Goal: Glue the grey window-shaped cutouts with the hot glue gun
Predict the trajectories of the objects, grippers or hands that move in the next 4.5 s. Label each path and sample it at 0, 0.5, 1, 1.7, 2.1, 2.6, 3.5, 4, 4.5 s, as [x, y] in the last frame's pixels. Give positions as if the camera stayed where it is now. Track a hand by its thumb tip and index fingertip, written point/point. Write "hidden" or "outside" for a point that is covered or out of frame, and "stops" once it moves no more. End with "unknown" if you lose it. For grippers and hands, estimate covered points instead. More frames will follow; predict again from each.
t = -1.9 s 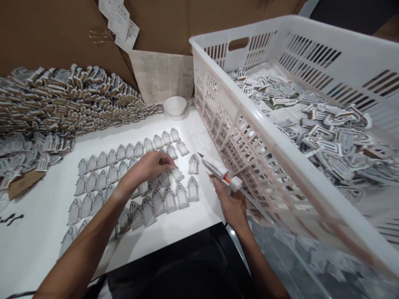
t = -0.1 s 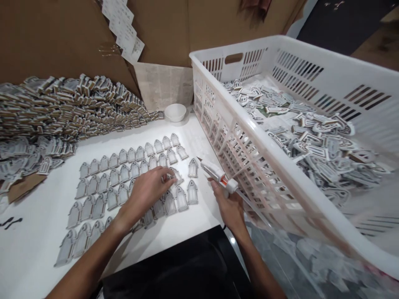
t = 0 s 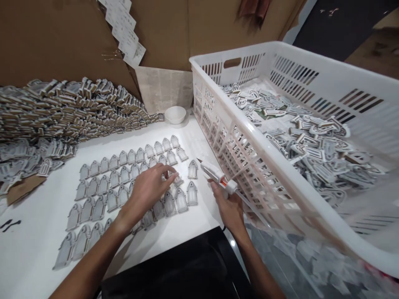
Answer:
white hot glue gun: [219, 179] [219, 177] [212, 180] [211, 180] [211, 181] [206, 185] [203, 187] [200, 188] [216, 179]
grey window-shaped cutout: [193, 170] [197, 167] [184, 164] [184, 166] [183, 166] [178, 167] [180, 168] [179, 168] [183, 165]
left hand: [178, 174]/[175, 174] [195, 171]/[190, 169] [189, 167]/[182, 169] [189, 171]/[182, 172] [186, 172]/[183, 174] [179, 169]/[176, 172] [182, 172]/[179, 172] [181, 171]/[177, 171] [184, 169]/[181, 171]
right hand: [213, 183]/[210, 181] [215, 183]/[214, 180] [207, 185]/[206, 182] [206, 186]/[206, 182] [206, 187]/[207, 181] [203, 191]/[201, 187] [202, 195]/[198, 188] [200, 195]/[198, 192] [212, 188]/[207, 184]

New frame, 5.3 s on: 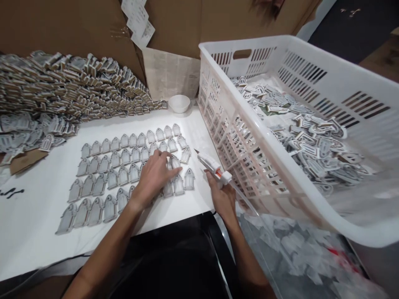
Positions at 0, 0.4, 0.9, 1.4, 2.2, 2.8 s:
white hot glue gun: [214, 168] [215, 169] [208, 181] [193, 190] [187, 209] [185, 205]
grey window-shaped cutout: [175, 163] [175, 163] [170, 170] [157, 187] [143, 190] [140, 193]
left hand: [180, 168]/[172, 157] [181, 170]/[176, 156] [178, 178]/[167, 161] [164, 197]/[157, 175] [150, 199]/[144, 178] [146, 204]/[141, 180]
right hand: [209, 174]/[206, 173] [210, 174]/[208, 171] [200, 188]/[194, 187] [187, 199]/[185, 199] [181, 220]/[187, 225] [179, 215]/[181, 211]

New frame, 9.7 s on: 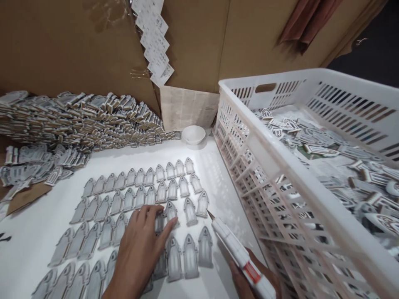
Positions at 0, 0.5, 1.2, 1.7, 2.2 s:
white hot glue gun: hidden hidden [214, 227] [211, 226] [211, 236]
left hand: [172, 218]/[165, 209] [177, 215]/[171, 204] [173, 207]/[170, 201] [172, 210]/[171, 203] [166, 207]/[165, 200]

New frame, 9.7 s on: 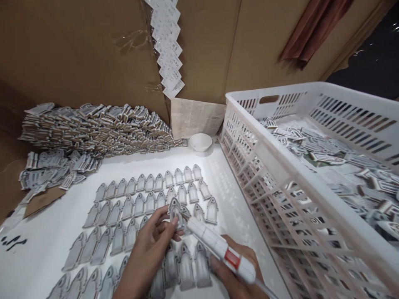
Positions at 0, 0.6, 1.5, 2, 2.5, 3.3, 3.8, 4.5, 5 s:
white hot glue gun: [219, 248] [216, 241] [205, 247] [209, 250] [204, 253] [230, 256] [234, 254] [239, 251] [239, 251]
grey window-shaped cutout: [176, 215] [178, 218] [175, 216] [171, 218] [170, 219] [171, 218] [171, 222] stops
left hand: [181, 217]/[175, 211] [177, 220]/[173, 210] [175, 225]/[173, 209] [170, 219]/[166, 213] [168, 221]/[165, 214] [169, 218]/[168, 215] [172, 216]/[170, 216] [135, 236]/[137, 227] [153, 235]/[151, 222]
right hand: [214, 255]/[206, 255] [209, 251]/[209, 259] [204, 263]/[201, 259] [207, 263]/[205, 250] [202, 267]/[199, 272] [239, 272]/[226, 244] unknown

